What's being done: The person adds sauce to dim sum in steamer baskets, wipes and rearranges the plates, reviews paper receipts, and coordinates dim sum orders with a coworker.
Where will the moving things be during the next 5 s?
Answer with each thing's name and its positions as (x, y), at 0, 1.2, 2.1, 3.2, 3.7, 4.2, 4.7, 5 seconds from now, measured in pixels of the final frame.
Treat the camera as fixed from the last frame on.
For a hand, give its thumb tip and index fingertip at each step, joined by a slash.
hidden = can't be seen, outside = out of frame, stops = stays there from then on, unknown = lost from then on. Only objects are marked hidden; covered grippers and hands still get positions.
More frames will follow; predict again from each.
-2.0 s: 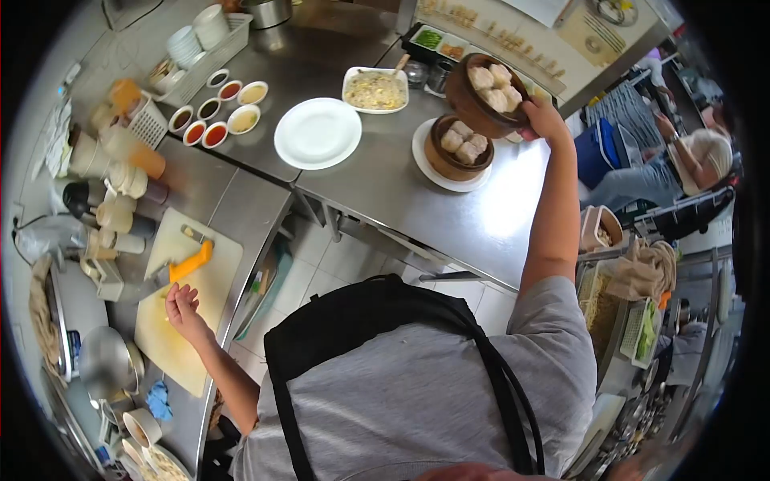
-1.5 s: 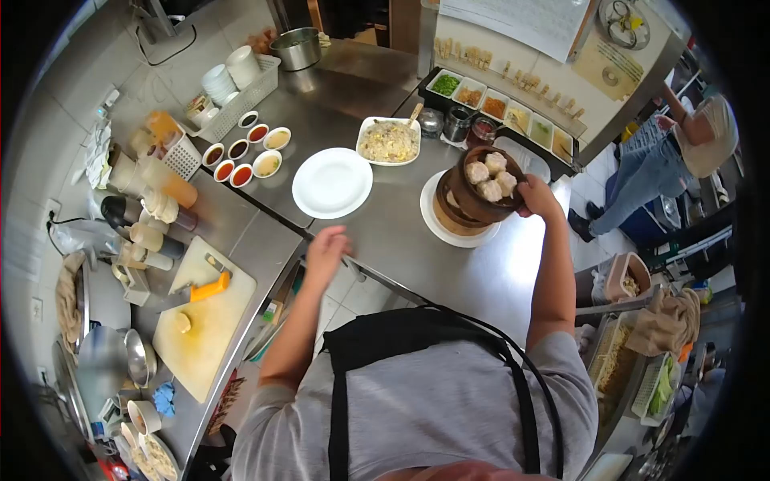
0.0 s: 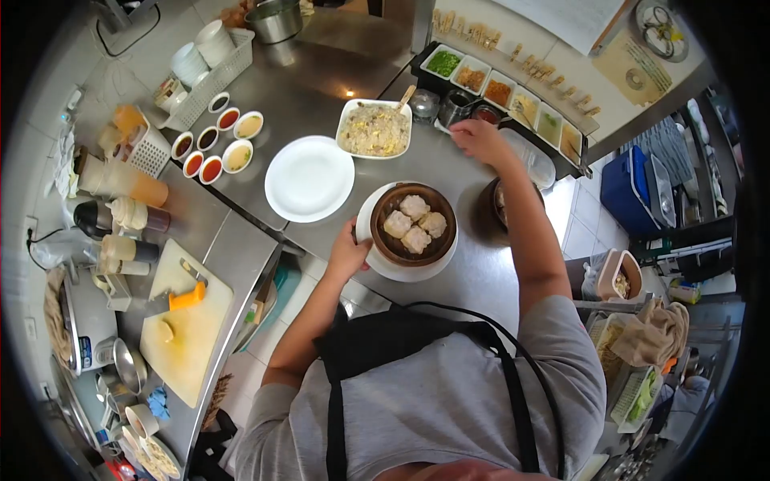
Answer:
light brown bamboo steamer with dumplings: (413, 224) (415, 221) (415, 221) (398, 253) (418, 211) (422, 209) stops
round white plate: (407, 233) (404, 236) (404, 236) (402, 267) (412, 226) (413, 227) (412, 224) (423, 227)
blue cleaning cloth: (158, 403) (158, 403) (387, 245) (412, 190) (422, 252) (378, 243) (428, 258) (452, 258)
left hand: (371, 242)/(364, 222) (153, 382)/(144, 386) (321, 270)/(340, 262) (350, 241)/(355, 232) (369, 230)/(369, 221) (356, 230)/(377, 222) (356, 220)/(372, 212) (381, 221)/(372, 219)
right hand: (456, 139)/(454, 136) (388, 146)/(388, 139) (365, 301)/(357, 273) (423, 198)/(404, 201) (436, 275)/(429, 261) (384, 264)/(387, 253) (440, 274)/(443, 271) (474, 271)/(472, 264)

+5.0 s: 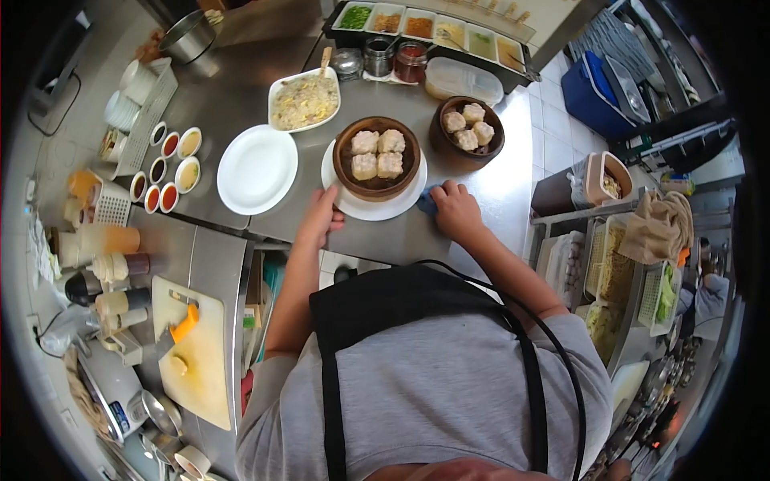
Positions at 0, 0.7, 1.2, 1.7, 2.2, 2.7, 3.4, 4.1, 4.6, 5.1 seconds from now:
dark brown bamboo steamer with dumplings: (467, 132) (467, 132) (467, 132) (467, 132) (467, 132) (467, 132) (467, 132) (466, 160) (461, 163) (470, 168)
light brown bamboo steamer with dumplings: (377, 158) (368, 136) (328, 127) (330, 133) (311, 129) (313, 126) (375, 188) (392, 190) stops
round white plate: (374, 176) (381, 182) (376, 176) (369, 185) (372, 185) (370, 204) (380, 205) stops
blue cleaning cloth: (427, 202) (426, 199) (362, 177) (384, 158) (356, 181) (386, 162) (511, 186) (515, 174) (465, 121) (519, 194)
left hand: (332, 184)/(327, 186) (331, 157)/(327, 152) (286, 154)/(284, 142) (289, 157)/(286, 145) (271, 156)/(270, 141) (276, 151)/(275, 138) (336, 196)/(332, 182) (406, 137)/(391, 121) (458, 127)/(450, 126) (459, 136)/(448, 139)
right hand: (444, 205)/(439, 199) (439, 214)/(433, 201) (377, 194)/(370, 179) (389, 177)/(393, 171) (353, 186)/(347, 182) (374, 171)/(372, 163) (513, 167)/(514, 166) (505, 153)/(500, 142) (481, 124)/(467, 121) (526, 181)/(522, 178)

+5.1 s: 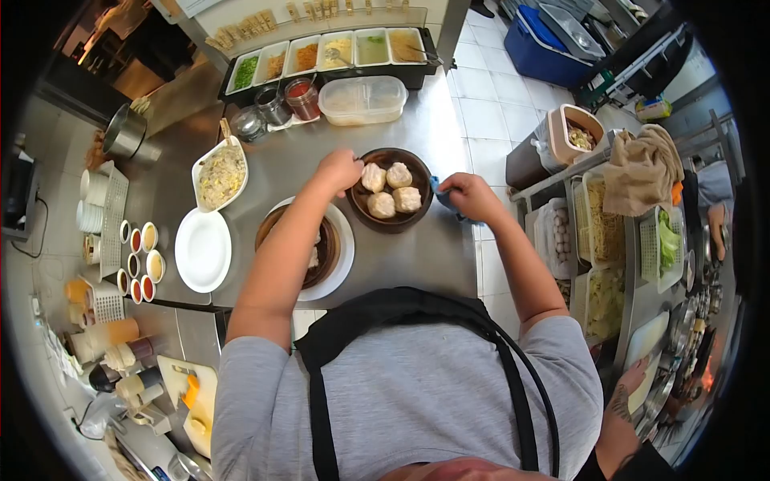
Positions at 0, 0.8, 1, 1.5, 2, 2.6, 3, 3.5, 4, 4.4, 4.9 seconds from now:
dark brown bamboo steamer with dumplings: (390, 189) (397, 168) (399, 164) (394, 157) (357, 140) (285, 238) (291, 240) (277, 239) (136, 168) stops
light brown bamboo steamer with dumplings: (315, 247) (315, 247) (315, 247) (315, 247) (315, 247) (315, 247) (315, 247) (221, 211) (162, 186) (165, 184) (163, 174)
round white plate: (325, 251) (325, 251) (325, 251) (325, 251) (325, 251) (325, 251) (325, 251) (313, 250) (181, 174) stops
blue cleaning cloth: (450, 198) (441, 186) (428, 197) (433, 208) (444, 184) (396, 166) (385, 173) stops
left hand: (361, 164)/(355, 168) (367, 144)/(362, 145) (360, 161)/(357, 161) (364, 171)/(361, 175) (312, 157)/(314, 153) (246, 265)/(251, 256) (240, 266)/(248, 264) (229, 268)/(244, 250) (122, 195)/(142, 186) (112, 201)/(127, 192) (113, 346)/(100, 367)
right hand: (449, 185)/(445, 182) (443, 196)/(436, 183) (428, 208)/(423, 196) (396, 208)/(387, 200) (449, 189)/(443, 180) (379, 162)/(369, 155) (346, 190)/(346, 173) (307, 207)/(312, 202) (136, 139)/(156, 140) (151, 136)/(168, 135) (106, 225)/(106, 217)

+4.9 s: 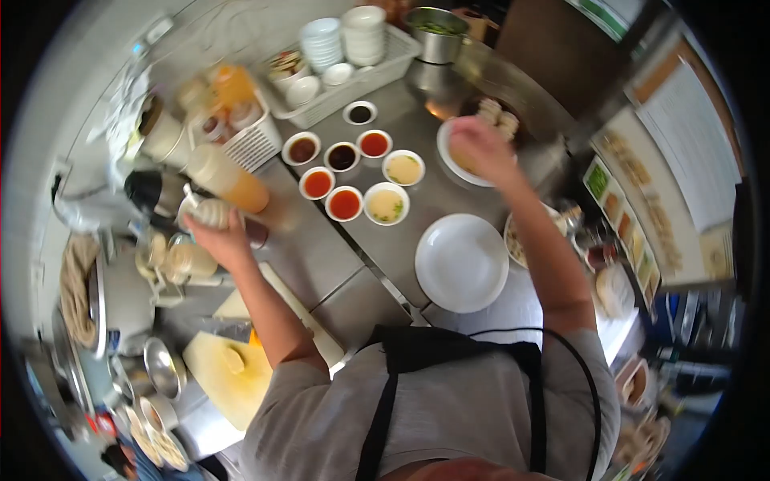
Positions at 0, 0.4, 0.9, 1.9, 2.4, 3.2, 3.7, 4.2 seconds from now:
dark brown bamboo steamer with dumplings: (496, 123) (496, 123) (496, 123) (486, 70) (465, 84) (472, 204) (466, 273) (467, 261)
squeeze bottle of dark sauce with cream top: (224, 222) (320, 188) (564, 157) (564, 152) (549, 157) (627, 262) (594, 292) (588, 290)
left hand: (233, 210)/(184, 214) (350, 202)/(273, 158) (458, 132)/(440, 117) (448, 65)/(445, 81) (429, 76)/(422, 87) (431, 191)/(424, 194) (435, 262)/(426, 256) (440, 253)/(424, 235)
right hand: (455, 141)/(452, 128) (357, 239)/(364, 160) (559, 158)/(551, 129) (568, 157)/(563, 124) (546, 157)/(540, 133) (631, 270)/(651, 248) (600, 297)/(619, 287) (589, 297)/(613, 297)

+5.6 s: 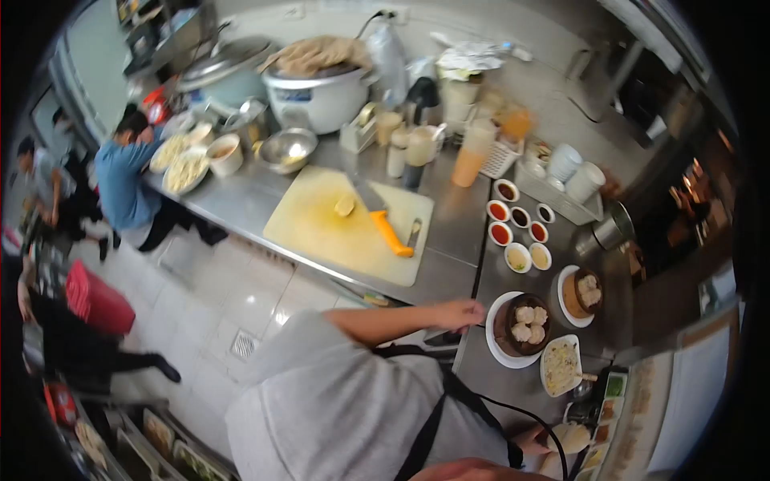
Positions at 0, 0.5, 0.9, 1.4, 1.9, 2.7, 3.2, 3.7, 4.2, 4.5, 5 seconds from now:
squeeze bottle of dark sauce with cream top: (565, 439) (561, 438) (562, 438) (609, 364) (458, 166) (444, 161) stops
left hand: (482, 320)/(480, 314) (458, 395)/(459, 399) (456, 367)/(463, 369) (390, 238)/(406, 240) (311, 194)/(322, 198) (202, 181)/(204, 185) (208, 168)/(207, 176) (218, 155)/(213, 160) (194, 215)/(199, 214) (222, 266)/(227, 274) (236, 272)/(243, 276)
right hand: (546, 422)/(560, 439) (544, 429)/(559, 445) (546, 426)/(562, 445) (578, 349)/(599, 352) (441, 177)/(466, 173) (457, 209)/(471, 208) (457, 218)/(465, 215) (457, 219)/(464, 217) (458, 227)/(461, 223) (451, 238)/(454, 233) (448, 262)/(449, 256)

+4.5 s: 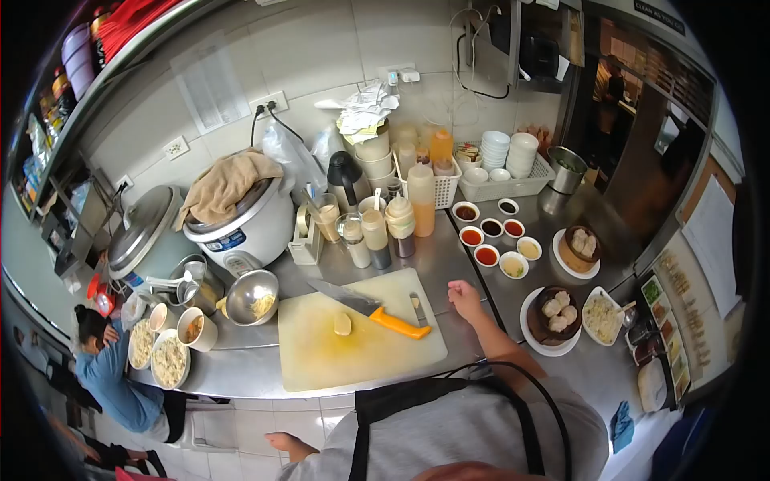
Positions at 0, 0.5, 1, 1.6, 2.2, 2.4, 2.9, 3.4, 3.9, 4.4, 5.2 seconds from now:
left hand: (262, 430)/(270, 433) (279, 429)/(286, 427) (179, 324)/(175, 313) (284, 2)/(288, 4) outside outside outside (309, 74)/(320, 77) (254, 384)/(256, 380) (234, 366)/(243, 371) (382, 336)/(384, 330)
right hand: (451, 292)/(450, 285) (462, 314)/(460, 309) (463, 316)/(461, 312) (459, 316)/(461, 311) (458, 315)/(461, 310) (458, 315)/(461, 311) (459, 315)/(462, 310) (461, 313)/(463, 310) (463, 310)/(462, 312) (473, 329)/(470, 323) (581, 357)/(584, 355)

